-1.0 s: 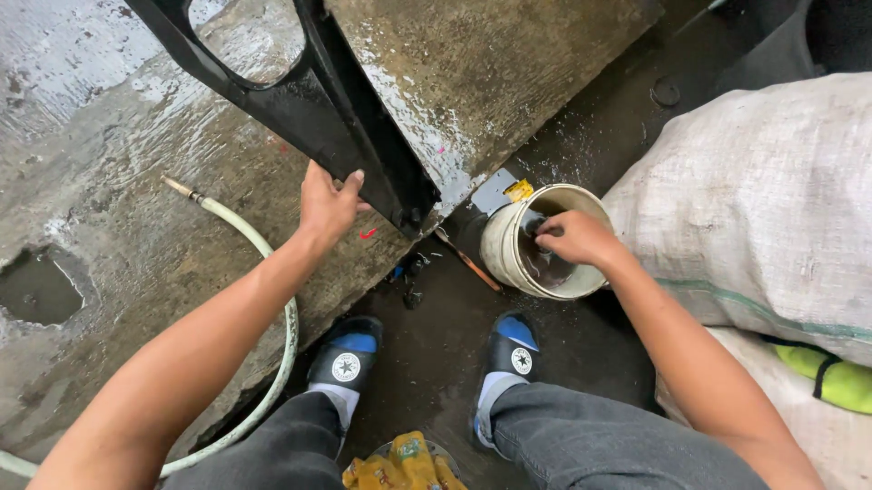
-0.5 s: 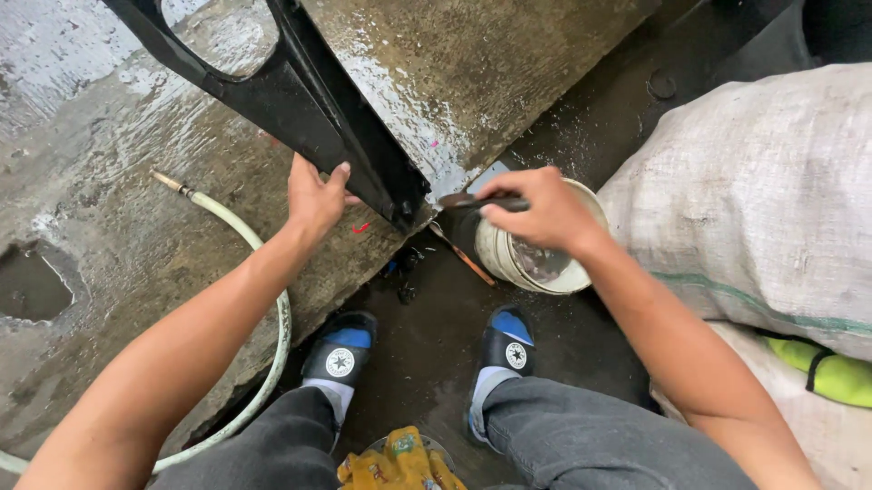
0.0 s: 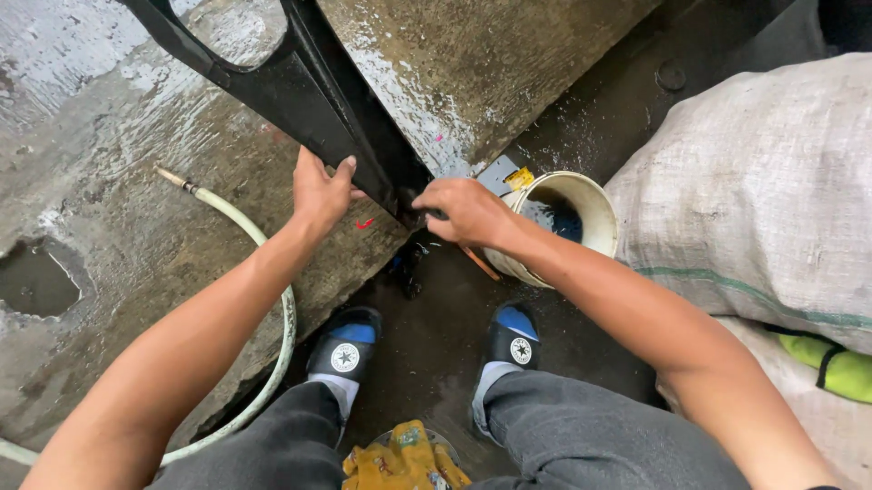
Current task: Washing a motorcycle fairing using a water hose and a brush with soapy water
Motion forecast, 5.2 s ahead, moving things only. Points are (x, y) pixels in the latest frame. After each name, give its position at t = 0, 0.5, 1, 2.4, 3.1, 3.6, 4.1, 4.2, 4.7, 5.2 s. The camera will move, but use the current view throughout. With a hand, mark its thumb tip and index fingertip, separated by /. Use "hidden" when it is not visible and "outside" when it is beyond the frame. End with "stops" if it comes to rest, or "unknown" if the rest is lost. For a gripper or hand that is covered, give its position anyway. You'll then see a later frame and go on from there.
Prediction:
black motorcycle fairing panel: (294, 84) (301, 81) (288, 84) (292, 84) (324, 98) (373, 144) (367, 159) stops
small dark-handled brush: (420, 208) (423, 216) (442, 211) (436, 190) (571, 194) (550, 218) (471, 145) (445, 148) (433, 141) (430, 142)
left hand: (350, 156)/(329, 136) (354, 158)/(333, 135) (342, 160)/(320, 141) (346, 158)/(326, 141) (315, 175)/(316, 155) (317, 184)/(315, 170) (325, 205)/(317, 177) stops
right hand: (431, 218)/(420, 208) (428, 227)/(417, 216) (449, 229)/(441, 215) (439, 199)/(432, 188) (574, 198)/(571, 194) (542, 224)/(542, 218) (475, 153)/(472, 142) (450, 154)/(447, 143) (437, 146)/(436, 141) (439, 140)/(436, 138)

